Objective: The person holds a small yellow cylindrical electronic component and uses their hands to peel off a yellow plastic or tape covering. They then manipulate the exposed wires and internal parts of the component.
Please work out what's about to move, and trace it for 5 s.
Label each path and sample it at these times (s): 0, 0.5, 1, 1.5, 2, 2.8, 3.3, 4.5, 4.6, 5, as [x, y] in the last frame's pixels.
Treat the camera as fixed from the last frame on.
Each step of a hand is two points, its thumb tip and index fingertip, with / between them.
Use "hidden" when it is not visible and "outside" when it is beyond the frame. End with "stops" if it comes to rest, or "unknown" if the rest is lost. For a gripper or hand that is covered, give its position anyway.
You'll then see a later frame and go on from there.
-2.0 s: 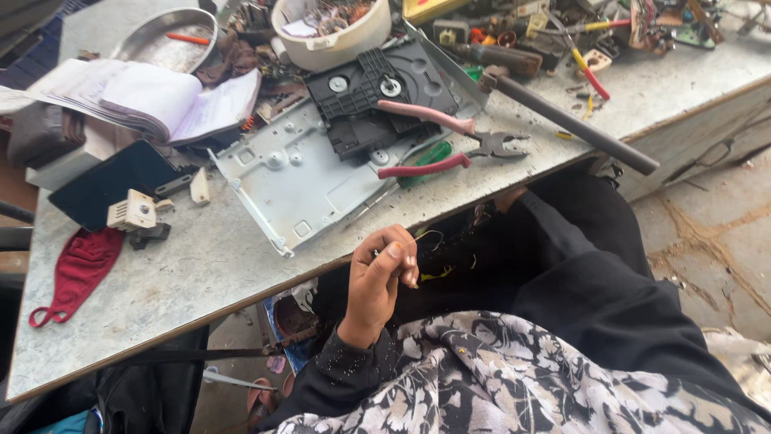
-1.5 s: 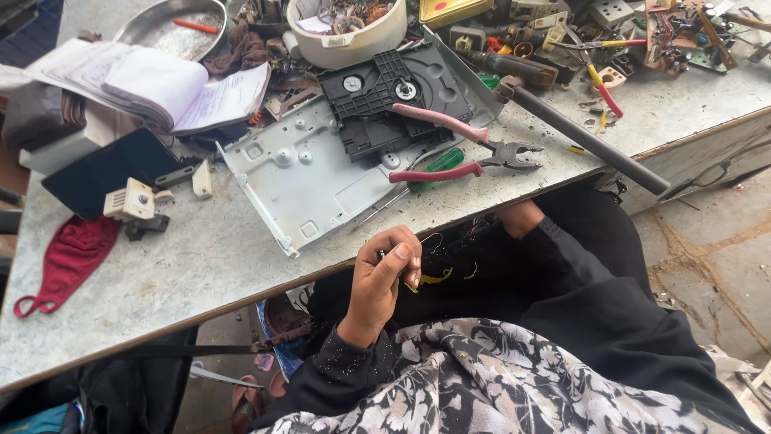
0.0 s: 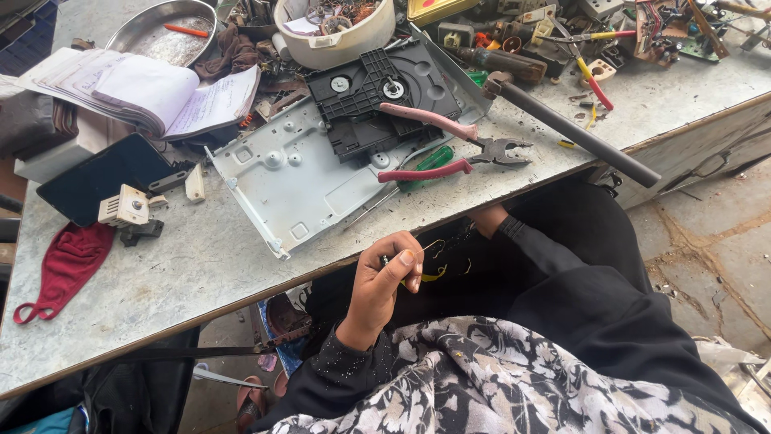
small yellow cylindrical coil component: [385, 260] [389, 260] [393, 260] [422, 274] [419, 260] [426, 259] [436, 264] [441, 267] stops
thin copper wire strands: hidden hidden hidden hidden [444, 252] [457, 250] [463, 247] stops
left hand: [408, 252]/[412, 272] [411, 252]/[414, 273] [416, 254]/[419, 275] [444, 274]/[446, 279] [441, 269]/[435, 237] [441, 266]/[441, 249] [451, 273]/[453, 255] [456, 276]/[461, 260] stops
right hand: [443, 183]/[441, 169] [440, 190]/[438, 174] [439, 210]/[436, 191] [457, 306]/[420, 239] [462, 259]/[447, 240] [476, 254]/[465, 240] [480, 248]/[471, 236] [476, 248]/[467, 235] stops

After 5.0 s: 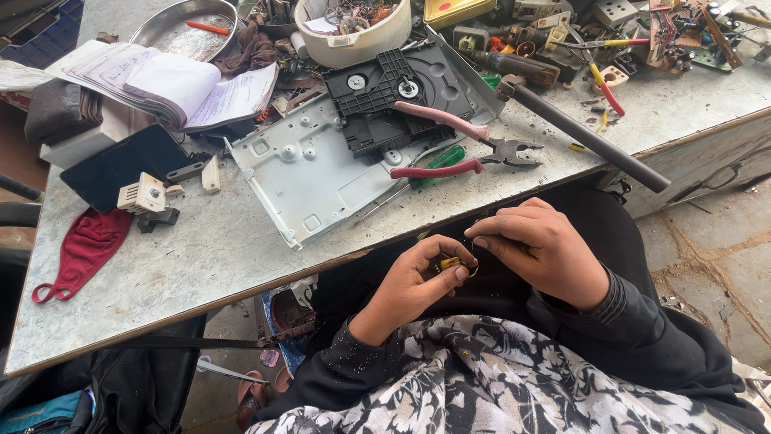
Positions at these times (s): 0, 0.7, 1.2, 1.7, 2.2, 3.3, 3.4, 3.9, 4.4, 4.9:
small yellow cylindrical coil component: [449, 263] [445, 256] [447, 254] [451, 256] [451, 257] [432, 238] [428, 239] [444, 252] [409, 258] [427, 261]
left hand: [465, 272]/[470, 258] [457, 261]/[461, 245] [451, 260]/[457, 242] [458, 265]/[464, 248] [459, 266]/[465, 248] [436, 251]/[432, 232] [428, 251]/[427, 232] [445, 269]/[439, 241] [405, 255]/[406, 246] [429, 277]/[424, 254]
right hand: [482, 246]/[472, 233] [495, 235]/[489, 229] [525, 217]/[508, 224] [513, 221]/[497, 228] [499, 234]/[484, 237] [503, 259]/[491, 260] [503, 250]/[493, 248] [485, 236]/[484, 229] [565, 212]/[553, 214] [502, 243]/[498, 244]

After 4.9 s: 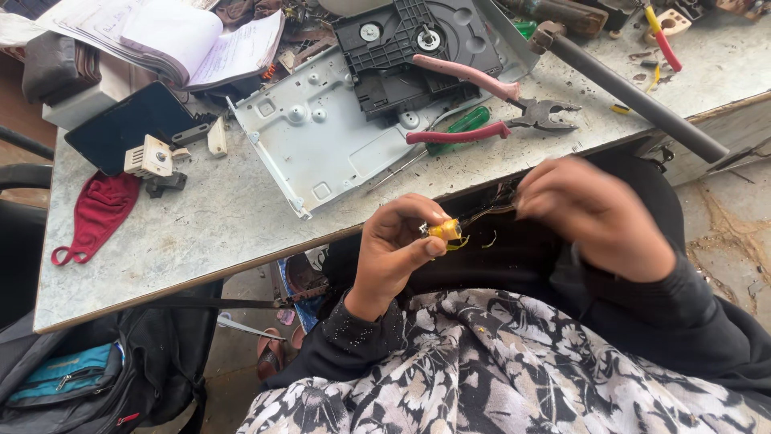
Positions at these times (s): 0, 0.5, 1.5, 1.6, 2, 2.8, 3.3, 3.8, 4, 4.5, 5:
small yellow cylindrical coil component: [445, 230] [445, 229] [462, 244] [445, 240] [417, 225] [443, 239] [417, 227] [404, 216] [421, 220] [457, 245] [441, 236]
thin copper wire strands: [493, 211] [525, 214] [513, 230] [500, 239] [549, 190] [515, 230] [528, 194] [530, 190] [559, 173] [476, 227] [527, 228]
left hand: [447, 247]/[442, 223] [441, 237]/[437, 220] [450, 256]/[446, 235] [436, 247]/[431, 229] [412, 231]/[404, 219] [433, 248]/[428, 230] [420, 240]/[414, 222] [403, 224]/[396, 209] [417, 230]/[408, 213] [451, 258]/[446, 235] [432, 241]/[425, 226]
right hand: [530, 212]/[525, 213] [648, 169]/[625, 180] [593, 204]/[574, 214] [576, 239]/[564, 246] [673, 160]/[695, 140] [610, 212]/[586, 200] [634, 168]/[616, 173] [688, 157]/[672, 171] [631, 164]/[658, 137] [484, 230]/[488, 226] [637, 159]/[623, 180]

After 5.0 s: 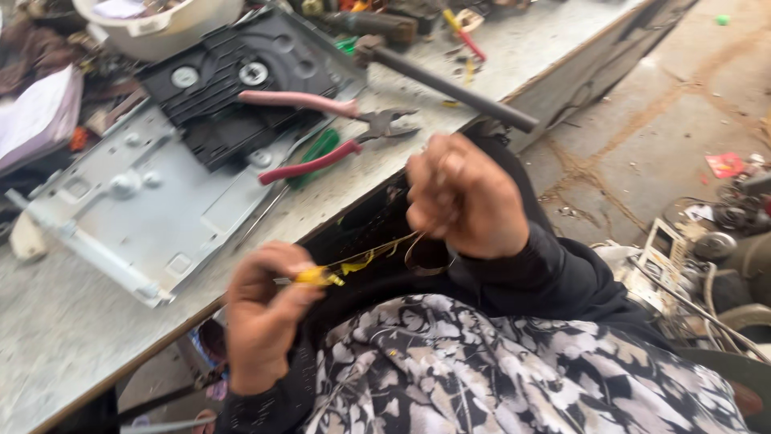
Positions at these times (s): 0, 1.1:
small yellow cylindrical coil component: [312, 277] [290, 274]
thin copper wire strands: [388, 245] [365, 269]
left hand: [304, 287]/[292, 273] [273, 277]/[266, 275]
right hand: [457, 154]/[456, 174] [420, 185]/[398, 202]

